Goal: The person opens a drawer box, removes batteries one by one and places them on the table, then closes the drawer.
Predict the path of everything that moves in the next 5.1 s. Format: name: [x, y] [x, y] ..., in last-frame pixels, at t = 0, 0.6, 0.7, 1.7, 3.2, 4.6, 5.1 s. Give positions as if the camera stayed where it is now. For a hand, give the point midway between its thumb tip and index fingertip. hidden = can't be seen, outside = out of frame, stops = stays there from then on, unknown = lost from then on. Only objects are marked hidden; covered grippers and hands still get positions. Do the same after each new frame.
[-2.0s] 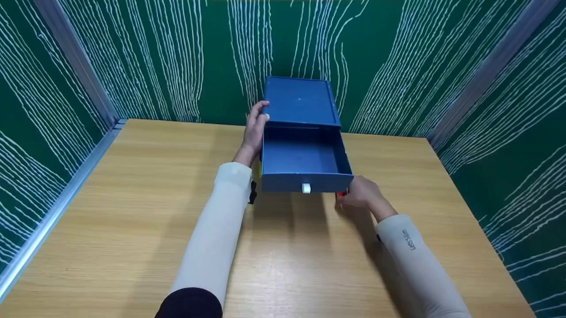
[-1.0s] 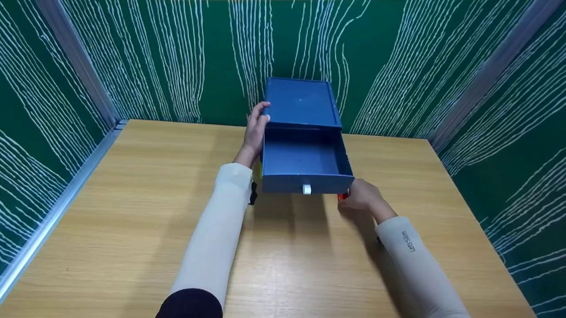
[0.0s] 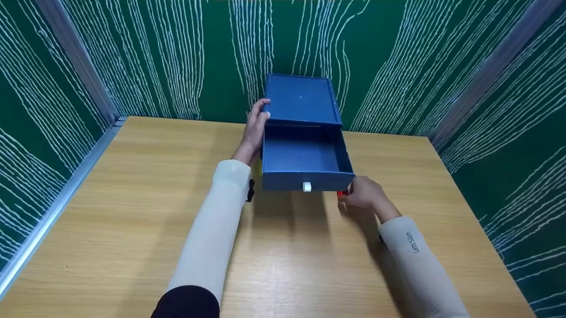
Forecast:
right hand: [354, 192] [360, 166] [362, 164] [346, 183] [321, 191] stops

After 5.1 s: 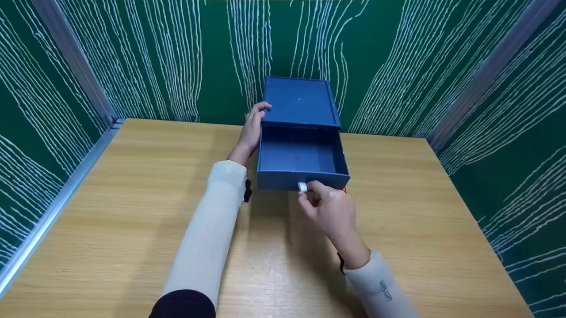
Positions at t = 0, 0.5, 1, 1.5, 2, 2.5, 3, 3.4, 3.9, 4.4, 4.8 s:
blue drawer with white knob: [302, 160] [302, 160] [302, 158] [302, 156] [302, 152] [302, 148] [301, 144] [301, 142] [300, 140] stops
right hand: [316, 191] [316, 190] [314, 187] [314, 182] [316, 177] [314, 168] [314, 160] [313, 155] [312, 148] [311, 142] [310, 139]

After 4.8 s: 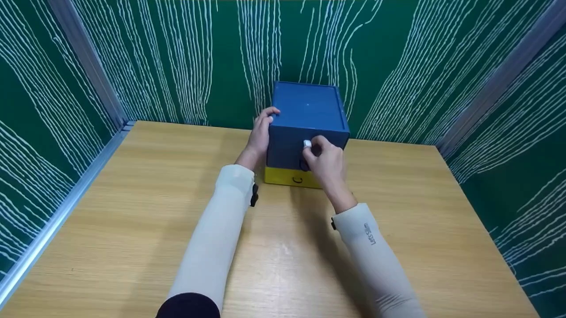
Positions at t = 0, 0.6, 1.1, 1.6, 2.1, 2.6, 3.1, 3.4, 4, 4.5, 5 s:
blue drawer with dark loop handle: [299, 162] [299, 162] [302, 162] [302, 162] [304, 166] [304, 171] [304, 173] [305, 175] [305, 179] stops
right hand: [318, 145] [318, 166] [316, 170] [317, 174] [318, 180] [319, 189] [320, 197] [320, 200] [320, 207] [320, 211] [320, 212]

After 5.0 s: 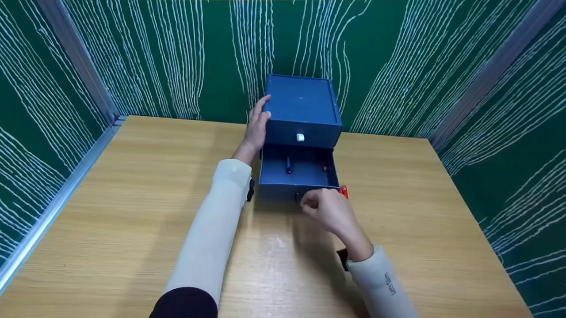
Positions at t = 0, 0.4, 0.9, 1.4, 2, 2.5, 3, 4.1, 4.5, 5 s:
right hand: [314, 205] [312, 208] [311, 210] [309, 214] [309, 217] [308, 219] [311, 194] [300, 168] stops

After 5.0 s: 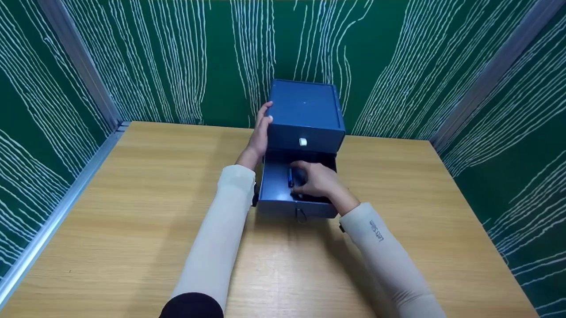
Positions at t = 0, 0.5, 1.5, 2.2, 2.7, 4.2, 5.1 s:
blue battery: [290, 178] [289, 180] [291, 182] [306, 170] [321, 171] [343, 177] [350, 181]
right hand: [302, 176] [301, 178] [302, 180] [316, 170] [333, 170] [353, 177] [361, 181]

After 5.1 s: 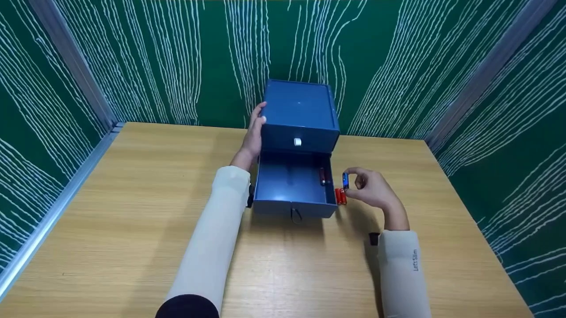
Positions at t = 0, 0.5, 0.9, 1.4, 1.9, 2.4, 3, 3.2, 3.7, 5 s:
blue battery: [345, 180] [347, 186] [348, 190] [348, 192] [350, 195] stops
right hand: [356, 181] [358, 187] [359, 190] [359, 192] [361, 195] [362, 194] [362, 195] [363, 195] [364, 183] [347, 172]

